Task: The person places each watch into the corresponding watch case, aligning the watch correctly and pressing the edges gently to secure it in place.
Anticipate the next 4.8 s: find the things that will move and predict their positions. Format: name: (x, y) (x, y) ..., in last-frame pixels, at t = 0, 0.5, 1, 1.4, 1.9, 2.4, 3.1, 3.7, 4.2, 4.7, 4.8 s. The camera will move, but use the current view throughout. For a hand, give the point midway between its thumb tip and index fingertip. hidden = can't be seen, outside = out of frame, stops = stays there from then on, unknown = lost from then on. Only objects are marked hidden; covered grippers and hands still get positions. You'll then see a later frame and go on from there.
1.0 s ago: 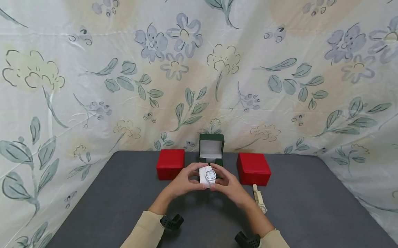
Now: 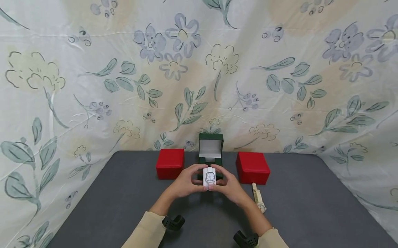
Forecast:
white wristwatch: (210, 177) (211, 167) (211, 162) (212, 163) (211, 165) stops
white watch cushion: (209, 178) (209, 168) (210, 163) (211, 164) (210, 167) stops
left hand: (210, 177) (210, 167) (210, 162) (211, 164) (211, 165) (208, 159) (206, 132) (207, 137) (206, 142) (208, 146) (207, 147)
right hand: (211, 176) (215, 169) (215, 166) (216, 166) (216, 169) (218, 167) (221, 168) (221, 168) (221, 167) (224, 159) (225, 158)

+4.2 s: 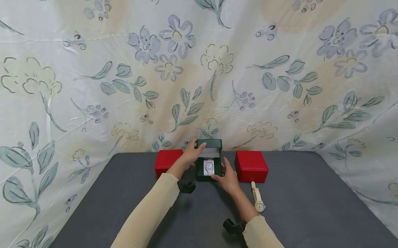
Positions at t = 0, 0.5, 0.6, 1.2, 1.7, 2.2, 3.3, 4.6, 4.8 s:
left hand: (204, 142) (205, 146) (205, 147) (205, 155) (205, 166) (206, 165) (245, 164) (245, 161) (245, 159)
right hand: (220, 167) (222, 159) (222, 157) (223, 159) (222, 164) (222, 162) (261, 158) (262, 168) (262, 168)

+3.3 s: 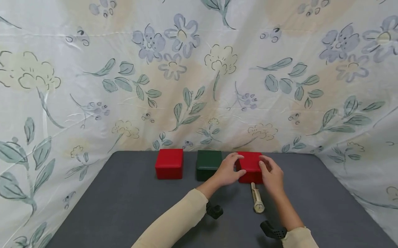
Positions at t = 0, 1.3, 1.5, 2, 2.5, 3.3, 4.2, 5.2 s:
left hand: (246, 164) (245, 161) (246, 159) (245, 152) (244, 150) (254, 169) (254, 169) (253, 165)
right hand: (263, 159) (262, 169) stops

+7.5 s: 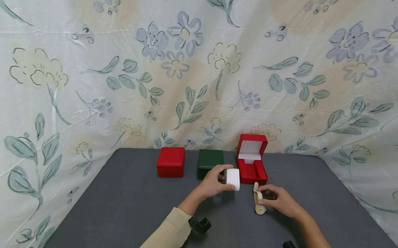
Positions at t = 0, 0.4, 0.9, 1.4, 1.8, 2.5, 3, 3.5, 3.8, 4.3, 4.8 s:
white watch cushion: (233, 179) (233, 180) (234, 186) (234, 187) (232, 187) (232, 180) (222, 168) (223, 167) (216, 164) (232, 176) (234, 175)
cream wristwatch: (259, 205) (258, 198) (249, 185) (246, 188) (241, 189) (240, 181) (231, 164) (231, 164) (223, 161) (238, 176) (239, 174)
left hand: (236, 177) (237, 179) (238, 186) (238, 186) (237, 186) (237, 180) (227, 165) (227, 164) (222, 161) (232, 172) (234, 173)
right hand: (259, 196) (258, 190) (248, 178) (242, 176) (238, 176) (240, 172) (235, 176) (235, 176) (231, 175) (239, 175) (239, 174)

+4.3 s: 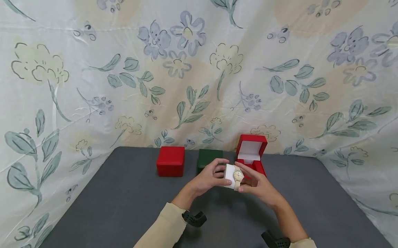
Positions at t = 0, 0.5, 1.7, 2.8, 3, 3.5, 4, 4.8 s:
white watch cushion: (231, 176) (233, 175) (240, 177) (252, 165) (254, 166) stops
cream wristwatch: (238, 176) (238, 174) (241, 176) (253, 163) (254, 164) (255, 165) stops
left hand: (231, 172) (233, 173) (240, 176) (252, 164) (254, 164) (255, 166) (253, 167) (251, 165)
right hand: (239, 175) (239, 175) (244, 176) (259, 168) stops

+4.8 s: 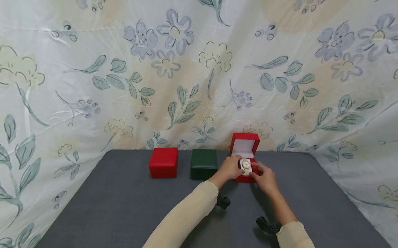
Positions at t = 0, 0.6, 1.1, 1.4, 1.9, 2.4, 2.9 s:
left hand: (244, 163) (236, 131) (240, 136) (239, 139) (239, 143) (240, 146) (241, 149)
right hand: (254, 168) (256, 170) (256, 169) (257, 169) (257, 167) (263, 155) (264, 156)

